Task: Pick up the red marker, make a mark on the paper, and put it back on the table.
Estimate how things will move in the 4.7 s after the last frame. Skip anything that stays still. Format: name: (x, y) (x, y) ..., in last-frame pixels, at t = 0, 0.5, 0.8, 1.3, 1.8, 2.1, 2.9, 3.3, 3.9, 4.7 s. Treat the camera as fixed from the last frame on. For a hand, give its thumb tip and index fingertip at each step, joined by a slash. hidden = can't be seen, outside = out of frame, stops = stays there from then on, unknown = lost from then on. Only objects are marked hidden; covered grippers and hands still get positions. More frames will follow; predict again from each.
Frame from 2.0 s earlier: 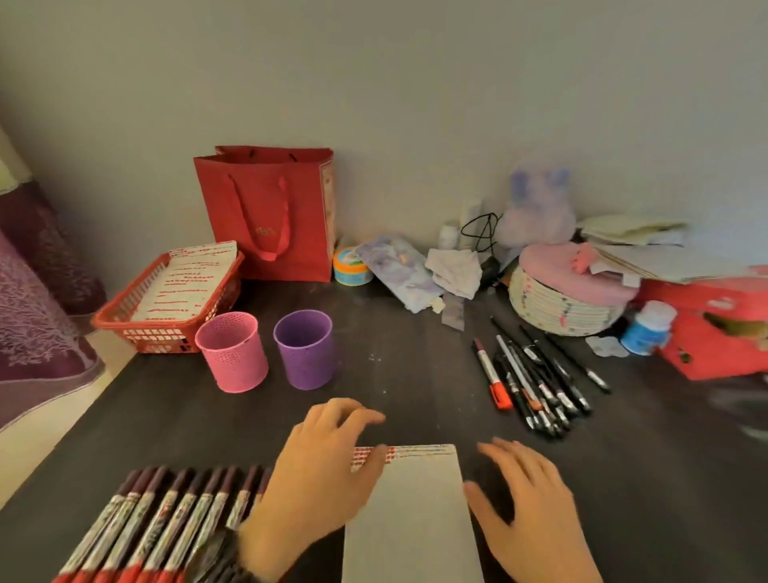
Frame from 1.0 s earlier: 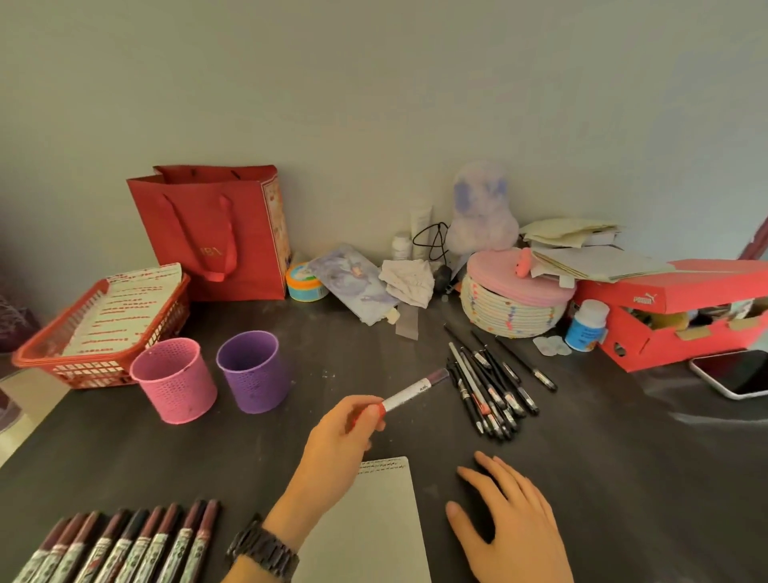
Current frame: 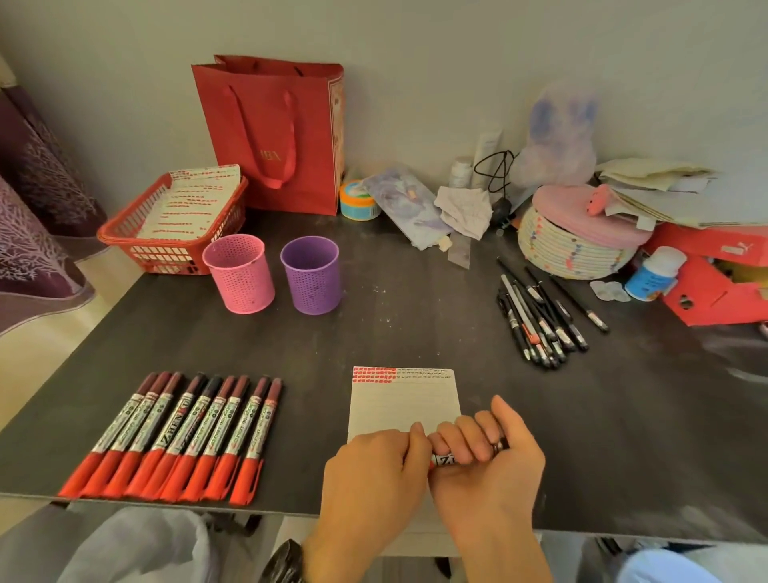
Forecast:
red marker: (446, 458) (540, 412) (483, 367) (437, 349) (436, 354) (436, 353) (436, 355) (436, 355) (449, 349) (442, 337)
red marker cap: (387, 443) (352, 468) (354, 378) (364, 371) (362, 370) (361, 369) (361, 370) (361, 370) (361, 370) (362, 363)
left hand: (421, 423)/(422, 465) (348, 431)/(340, 489) (386, 379)/(366, 391) (397, 396)/(376, 374) (390, 389)/(370, 369) (391, 388)/(370, 368) (392, 388)/(370, 367) (392, 388)/(370, 366) (391, 388)/(371, 371) (380, 369)/(371, 332)
right hand: (488, 395)/(492, 440) (586, 345)/(599, 401) (526, 329)/(461, 357) (410, 342)/(419, 362) (414, 351)/(420, 367) (411, 351)/(415, 363) (413, 353)/(418, 369) (414, 351)/(418, 368) (424, 338)/(429, 357) (443, 325)/(433, 342)

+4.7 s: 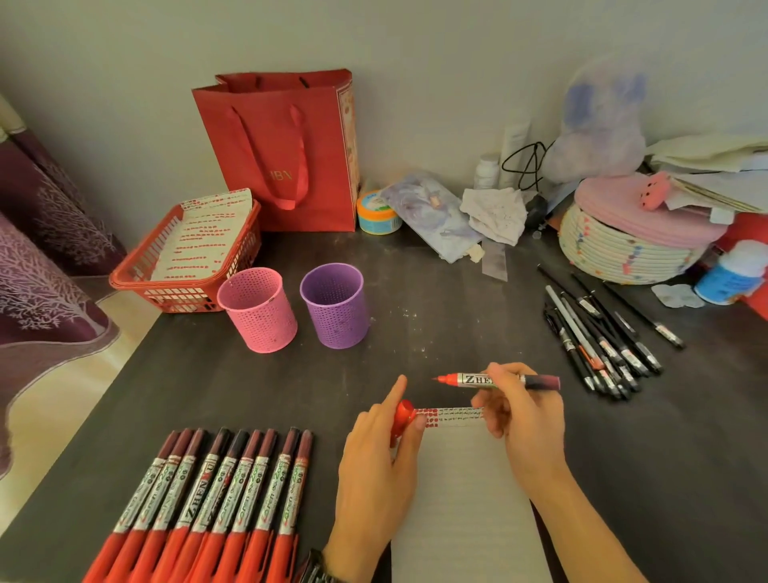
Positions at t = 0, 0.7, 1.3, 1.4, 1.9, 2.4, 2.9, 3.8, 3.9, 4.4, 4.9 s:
red marker: (494, 381) (571, 457) (541, 525) (544, 545) (512, 578) outside outside outside outside (75, 491) (108, 499)
red marker cap: (402, 417) (436, 437) (464, 489) (462, 501) (439, 517) (428, 541) (412, 556) (384, 547) (364, 561) (214, 554) (97, 548)
left hand: (423, 422)/(408, 374) (455, 454)/(454, 420) (492, 507)/(495, 475) (487, 524)/(495, 496) (460, 543)/(472, 521) outside/(468, 500) (378, 444)/(371, 503) (390, 492)/(420, 517) (379, 542)/(407, 535) (52, 528)/(65, 508) (94, 529)/(92, 503)
right hand: (493, 363)/(482, 383) (574, 439)/(552, 445) (563, 519)/(522, 492) (569, 547)/(518, 496) (543, 579)/(515, 540) outside outside outside/(426, 574) outside/(400, 579) (295, 534)/(309, 461) (290, 527)/(304, 473)

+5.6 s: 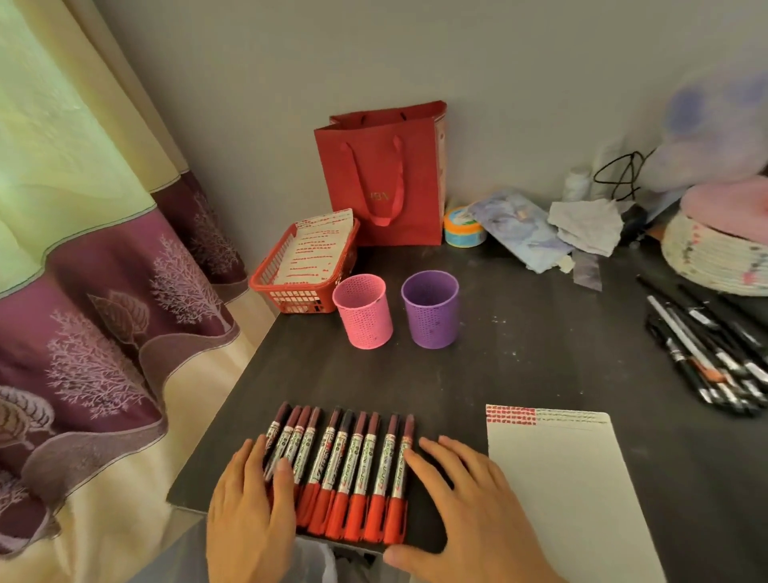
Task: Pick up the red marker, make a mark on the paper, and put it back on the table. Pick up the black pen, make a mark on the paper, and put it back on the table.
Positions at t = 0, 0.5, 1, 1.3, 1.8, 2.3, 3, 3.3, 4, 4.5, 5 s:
black pen with silver band: (679, 359) (679, 359) (671, 349) (652, 362) (699, 386) (600, 451) (604, 377) (603, 388) (595, 390) stops
left hand: (282, 457)/(264, 438) (542, 395)/(538, 368) (718, 377)/(696, 365) (696, 369)/(673, 365) (665, 438)/(673, 434) (585, 473)/(565, 461) (535, 430)/(519, 406) (526, 427)/(518, 400) (522, 422)/(517, 398) (524, 425)/(516, 399) (528, 427)/(520, 400)
right hand: (379, 549)/(401, 470) (602, 424)/(606, 401) (698, 485)/(687, 452) (698, 466)/(690, 422) outside/(704, 399) (656, 367)/(666, 433) (551, 363)/(560, 387) (554, 385)/(570, 409) (547, 384)/(564, 407) stops

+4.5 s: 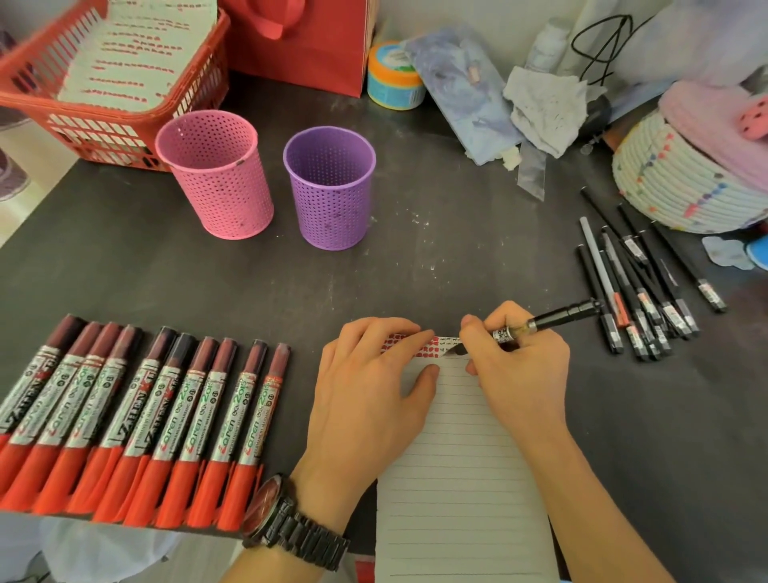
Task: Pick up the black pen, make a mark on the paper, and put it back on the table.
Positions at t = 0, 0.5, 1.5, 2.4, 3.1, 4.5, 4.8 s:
black pen with silver band: (523, 328) (520, 329) (551, 412) (540, 442) (693, 534) (637, 572) (637, 572)
left hand: (431, 365)/(426, 330) (434, 368)/(431, 331) (475, 435)/(479, 393) (478, 444)/(478, 403) (529, 457)/(483, 381) outside outside
right hand: (468, 318)/(481, 346) (467, 318)/(481, 349) (694, 387)/(547, 393) (639, 444)/(552, 416) outside/(706, 579) outside outside

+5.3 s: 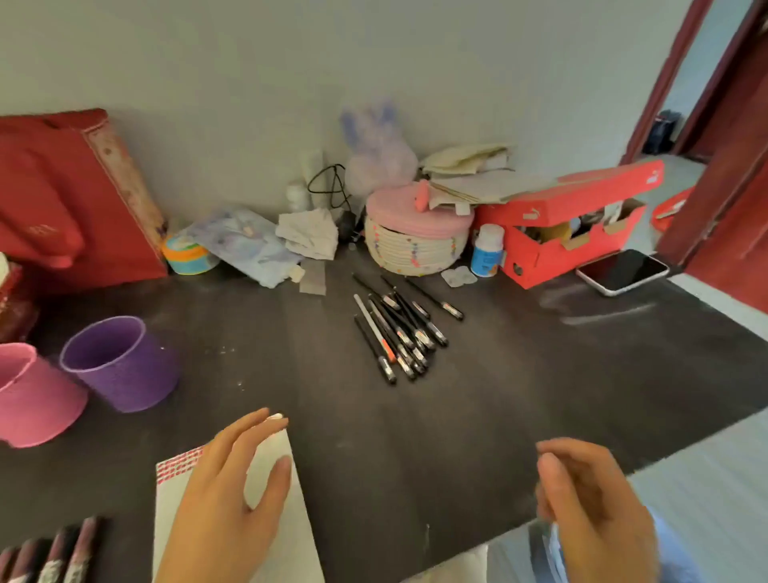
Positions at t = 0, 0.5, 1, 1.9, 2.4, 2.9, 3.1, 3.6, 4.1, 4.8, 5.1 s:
slim black pen: (374, 350) (371, 344) (364, 352) (317, 503) (421, 408) (314, 393) (312, 397) (317, 404) (317, 405) (316, 405) (321, 401)
clear and black pen cap: (388, 371) hidden hidden (266, 543) (252, 487) (240, 444) stops
left hand: (287, 462)/(289, 425) (271, 514)/(201, 445) (273, 510)/(211, 455) (269, 537)/(288, 551) (183, 530)/(186, 556) (264, 474)/(230, 463) (267, 474)/(232, 463) (259, 467)/(236, 448) (264, 467)/(237, 451) (269, 466)/(238, 453) (264, 468)/(230, 462)
right hand: (530, 449)/(532, 446) (370, 374)/(382, 361) (378, 378)/(386, 368) (317, 486)/(299, 492) (392, 395)/(376, 421) (257, 388)/(271, 414) (255, 397)/(279, 424) (274, 411)/(287, 431) (272, 413)/(286, 431) (274, 413)/(283, 431) (278, 408)/(287, 427)

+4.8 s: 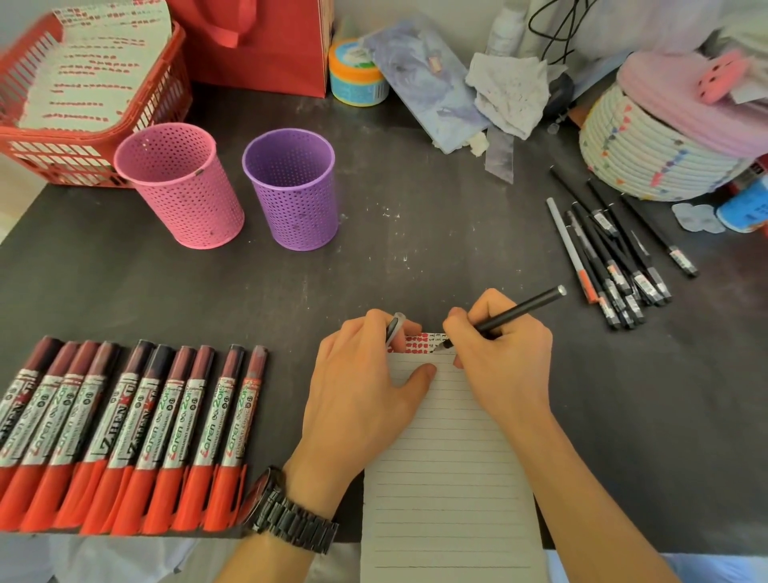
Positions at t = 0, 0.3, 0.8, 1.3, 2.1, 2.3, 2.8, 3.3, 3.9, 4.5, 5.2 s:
slim black pen: (499, 320) (508, 317) (549, 333) (549, 360) (542, 363) (533, 365) (520, 372) (523, 364) (702, 435) (682, 453) hidden
clear and black pen cap: (394, 328) (394, 328) (400, 339) (414, 342) (433, 349) (441, 355) hidden hidden (709, 505) (701, 517) hidden
left hand: (439, 367)/(412, 342) (435, 368)/(405, 349) (421, 342)/(418, 348) (426, 348)/(426, 330) (429, 352)/(437, 331) (435, 357)/(442, 335) (443, 371)/(452, 347) (458, 373)/(462, 343) (439, 364)/(414, 304) (440, 366)/(414, 308) (443, 371)/(434, 333)
right hand: (454, 312)/(466, 338) (461, 308)/(473, 335) (532, 310)/(497, 309) (546, 347)/(521, 349) (532, 353)/(518, 355) (518, 352)/(512, 356) (507, 361)/(489, 359) (491, 360)/(489, 354) (667, 435)/(701, 423) (652, 438)/(680, 431) (570, 261)/(584, 268)

